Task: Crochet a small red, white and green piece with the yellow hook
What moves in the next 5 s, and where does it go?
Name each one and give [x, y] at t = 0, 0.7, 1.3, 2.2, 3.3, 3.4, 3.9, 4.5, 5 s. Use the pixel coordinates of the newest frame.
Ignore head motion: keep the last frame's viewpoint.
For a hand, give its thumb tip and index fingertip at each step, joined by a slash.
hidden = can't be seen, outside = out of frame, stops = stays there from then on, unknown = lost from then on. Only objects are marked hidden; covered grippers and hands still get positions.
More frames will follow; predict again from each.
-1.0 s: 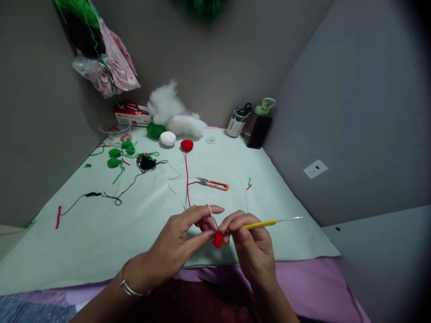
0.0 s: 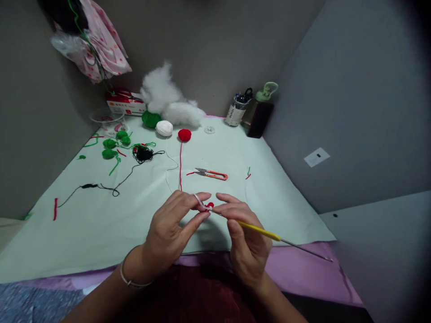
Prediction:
yellow crochet hook: [257, 230] [228, 258] [252, 221] [248, 217] [268, 222] [268, 224] [250, 261] [235, 270] [246, 268]
small red and white crochet piece: [209, 207] [214, 215] [216, 221] [213, 219] [215, 224] [214, 224] [213, 221] stops
left hand: [207, 211]/[213, 197] [215, 216]/[211, 193] [216, 219]/[218, 201] [220, 219]/[218, 198] [216, 219]/[219, 201] [216, 219]/[218, 201] [221, 223]/[220, 201] [208, 207]/[220, 203] [207, 213]/[218, 214]
right hand: [229, 220]/[219, 216] [212, 228]/[207, 222] [230, 215]/[222, 214] [227, 212]/[222, 210] [245, 221]/[236, 221] [242, 223]/[233, 223] [225, 233]/[214, 226] [218, 237]/[205, 234] [223, 234]/[213, 226]

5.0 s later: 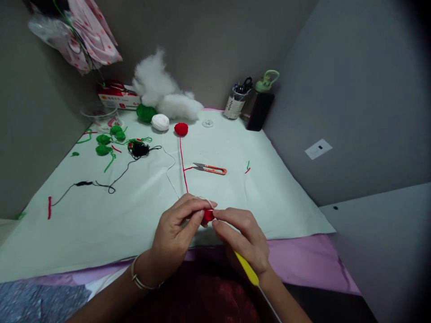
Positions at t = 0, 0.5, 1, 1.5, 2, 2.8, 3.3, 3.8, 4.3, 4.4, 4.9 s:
yellow crochet hook: [245, 265] [246, 264] [226, 237] [206, 194] [204, 214] [245, 223] [244, 232] [243, 238] [242, 244] [240, 244] [256, 248]
small red and white crochet piece: [208, 216] [212, 215] [204, 216] [182, 181] [188, 195] [213, 204] [204, 202] [202, 207] [205, 208] [207, 209] [210, 214]
left hand: [205, 208]/[216, 210] [211, 210]/[212, 212] [213, 202]/[208, 207] [180, 171]/[178, 175] [189, 185]/[187, 193] [213, 205]/[217, 199] [204, 197]/[209, 178] [215, 212]/[208, 178] [210, 205]/[207, 181] [211, 208]/[207, 182] [214, 206]/[214, 186]
right hand: [221, 230]/[210, 222] [221, 228]/[210, 221] [220, 219]/[222, 210] [125, 293]/[133, 252] [196, 228]/[212, 198] [222, 208]/[216, 201] [220, 215]/[211, 210] [218, 221]/[204, 210] [217, 225]/[205, 210] [216, 224]/[204, 209] [226, 233]/[217, 217]

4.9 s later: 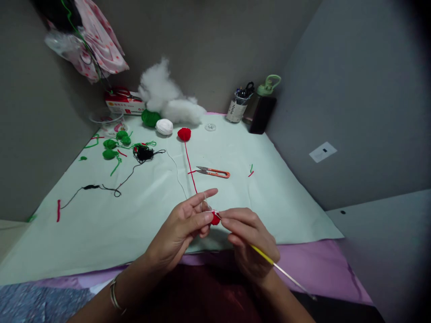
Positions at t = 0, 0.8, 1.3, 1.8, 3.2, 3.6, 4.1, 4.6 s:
yellow crochet hook: [261, 253] [258, 232] [258, 234] [237, 258] [258, 211] [261, 214] [265, 219] [266, 255]
left hand: [218, 211]/[218, 190] [222, 221]/[222, 196] [218, 210]/[216, 192] [222, 217]/[224, 196] [218, 218]/[220, 198] [217, 217]/[220, 199] [218, 218]/[219, 198] [214, 217]/[216, 197]
right hand: [230, 237]/[222, 221] [229, 220]/[221, 218] [227, 224]/[218, 219] [217, 231]/[214, 221] [248, 209]/[236, 214] [248, 212]/[236, 217] [246, 215]/[235, 217] [234, 235]/[219, 228]

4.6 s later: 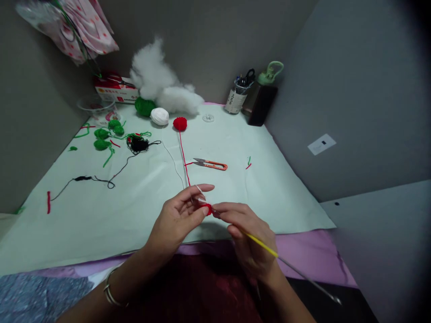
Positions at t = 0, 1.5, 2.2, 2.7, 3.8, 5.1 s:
yellow crochet hook: [262, 245] [242, 254] [271, 217] [228, 242] [260, 204] [264, 219]
small red and white crochet piece: [207, 209] [212, 206] [210, 212] [208, 210] [212, 212] [215, 215]
left hand: [211, 208]/[213, 188] [217, 206]/[215, 192] [214, 202]/[214, 184] [218, 203]/[216, 182] [211, 207]/[217, 193] [212, 192]/[223, 189]
right hand: [230, 225]/[215, 219] [221, 224]/[213, 209] [247, 210]/[235, 210] [216, 218]/[207, 207] [244, 202]/[233, 206] [239, 216]/[226, 213]

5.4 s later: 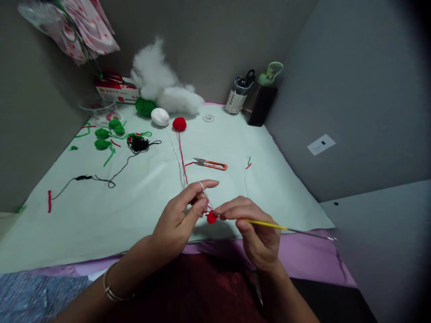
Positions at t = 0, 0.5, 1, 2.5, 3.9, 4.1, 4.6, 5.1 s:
yellow crochet hook: [265, 224] [256, 247] [249, 244] [251, 211] [226, 245] [240, 252] [245, 249] [245, 247]
small red and white crochet piece: [211, 217] [213, 207] [207, 211] [212, 206] [213, 207] [215, 208] [210, 207] [207, 207]
left hand: [207, 197]/[218, 184] [209, 204]/[214, 191] [213, 203]/[215, 186] [218, 205]/[212, 183] [218, 204]/[214, 181] [219, 204]/[221, 190] [205, 195]/[210, 174] [209, 197]/[220, 183]
right hand: [237, 221]/[222, 219] [225, 223]/[213, 212] [220, 223]/[212, 211] [228, 203]/[220, 202] [214, 220]/[206, 207] [219, 223]/[214, 215] [220, 220]/[214, 211] [219, 221]/[206, 214]

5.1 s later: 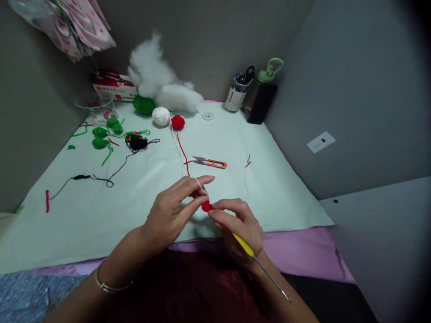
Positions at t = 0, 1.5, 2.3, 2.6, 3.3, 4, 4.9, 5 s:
yellow crochet hook: [244, 245] [248, 227] [239, 242] [228, 248] [250, 216] [246, 199] [212, 254] [201, 240]
small red and white crochet piece: [206, 205] [213, 204] [209, 207] [211, 208] [209, 207] [211, 203] [196, 211] [192, 205]
left hand: [207, 195]/[218, 180] [205, 203]/[209, 190] [213, 208]/[212, 186] [217, 208]/[211, 180] [214, 205]/[212, 182] [217, 207]/[212, 184] [202, 199]/[203, 191] [197, 196]/[194, 190]
right hand: [218, 218]/[205, 212] [221, 210]/[214, 203] [218, 214]/[211, 206] [217, 219]/[210, 208] [222, 208]/[214, 203] [227, 196]/[221, 195] [203, 230]/[187, 221] [200, 222]/[187, 209]

